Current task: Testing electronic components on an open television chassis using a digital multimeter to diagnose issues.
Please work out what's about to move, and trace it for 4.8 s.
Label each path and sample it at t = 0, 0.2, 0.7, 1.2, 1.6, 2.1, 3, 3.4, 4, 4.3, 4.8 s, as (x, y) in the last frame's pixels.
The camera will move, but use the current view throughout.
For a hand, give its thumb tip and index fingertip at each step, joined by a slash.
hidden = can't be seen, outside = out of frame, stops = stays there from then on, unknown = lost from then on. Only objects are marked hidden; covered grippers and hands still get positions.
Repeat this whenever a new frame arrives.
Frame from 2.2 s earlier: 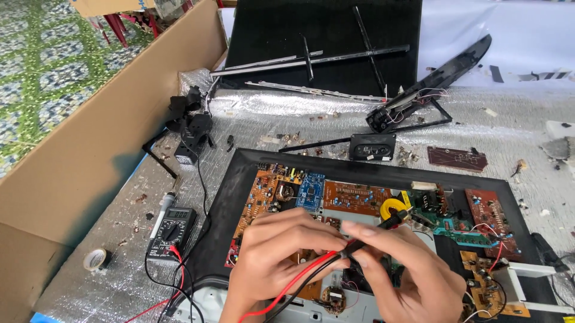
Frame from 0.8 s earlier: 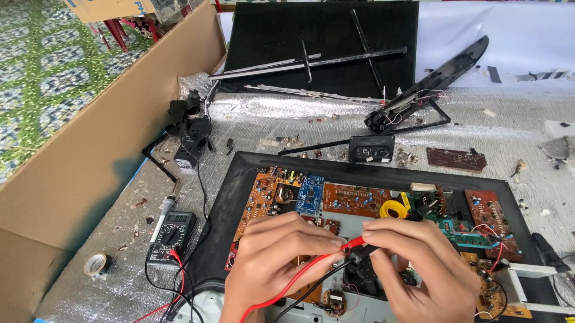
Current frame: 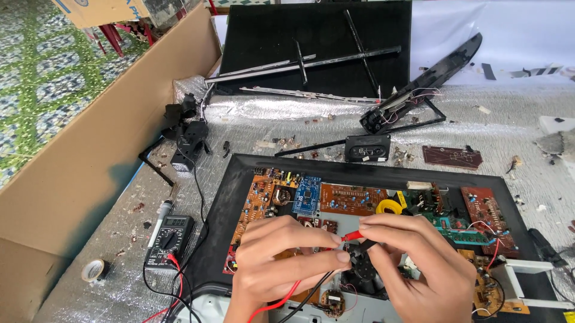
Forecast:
left hand: (347, 260)/(347, 259) (347, 261)/(347, 257) (348, 260)/(347, 260) (351, 260)/(350, 259) (357, 257)/(350, 243) (354, 255)/(350, 242) (354, 255)/(351, 240) (352, 256)/(353, 239) (354, 256)/(354, 242) (352, 257)/(355, 243) (357, 256)/(352, 239)
right hand: (370, 247)/(366, 232) (368, 246)/(363, 231) (370, 248)/(365, 232) (371, 247)/(366, 233) (363, 251)/(358, 234) stops

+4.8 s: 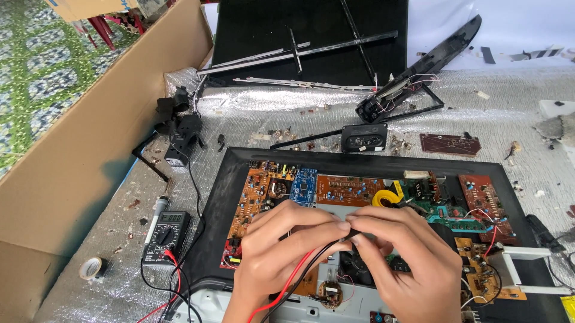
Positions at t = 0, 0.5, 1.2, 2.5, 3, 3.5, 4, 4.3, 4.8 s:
red multimeter probe: hidden hidden hidden (365, 262) outside outside outside outside outside
black multimeter probe: (355, 232) (354, 230) (356, 230) (363, 258) outside outside outside outside outside
left hand: (350, 247)/(345, 230) (342, 240)/(345, 232) (341, 240)/(345, 232) (344, 276)/(340, 261) outside outside outside outside outside
right hand: (355, 241)/(356, 225) (355, 238)/(354, 220) (358, 239)/(355, 222) (351, 270)/(348, 252) outside outside outside outside outside

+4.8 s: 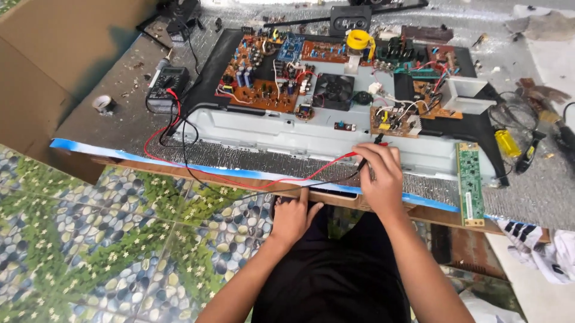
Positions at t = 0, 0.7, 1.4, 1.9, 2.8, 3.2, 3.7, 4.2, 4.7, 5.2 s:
red multimeter probe: (367, 150) (371, 152) (372, 150) (341, 144) (317, 155) (326, 178) (334, 168) (319, 160) (324, 153) (302, 155)
black multimeter probe: (369, 153) (372, 155) (373, 154) (343, 149) (325, 161) (335, 174) (343, 168) (328, 161) (331, 158) (321, 164)
left hand: (320, 207)/(303, 190) (305, 225)/(302, 233) (281, 286)/(284, 273) (303, 228)/(276, 205) (304, 232)/(288, 202) (305, 216)/(292, 190) (298, 227)/(305, 213) (303, 208)/(299, 210) (277, 192)/(288, 195) (291, 157)/(290, 135)
right hand: (365, 155)/(353, 148) (364, 156)/(355, 152) (364, 161)/(359, 149) (342, 156)/(331, 144) (308, 176)/(307, 167) (322, 188)/(319, 186) (328, 185)/(330, 171) (313, 173)/(322, 165) (315, 164)/(325, 159) (305, 177)/(309, 165)

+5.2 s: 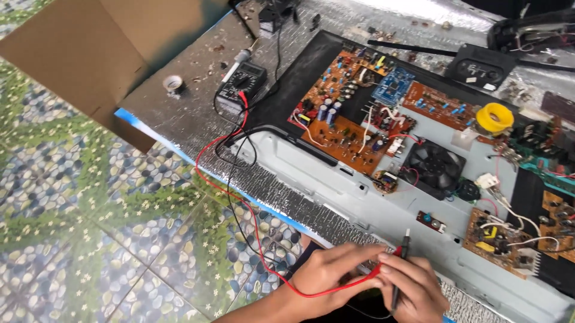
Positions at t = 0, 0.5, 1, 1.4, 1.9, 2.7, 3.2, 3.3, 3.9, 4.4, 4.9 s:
red multimeter probe: (385, 263) (413, 243) outside outside (384, 248) (342, 205) (353, 209) stops
black multimeter probe: (401, 270) (404, 294) (414, 262) (428, 270) (421, 295) (388, 260) (383, 249) (383, 247) (385, 247) (388, 250) (396, 251)
left hand: (378, 284)/(384, 249) (398, 264)/(420, 250) outside/(349, 308) outside (378, 261)/(382, 250) (321, 199)/(334, 202) (345, 199)/(350, 206) (343, 199)/(349, 204) (340, 199)/(345, 203) (337, 199)/(344, 203) (342, 201)/(347, 203)
right hand: (373, 273)/(385, 266) (388, 274)/(391, 269) (399, 256)/(410, 245) (423, 263)/(418, 247) (395, 322)/(404, 307) (375, 269)/(387, 257) (372, 263)/(381, 247) (372, 261)/(382, 246) (373, 260)/(383, 244) (376, 262)/(386, 250) (382, 260)/(393, 248)

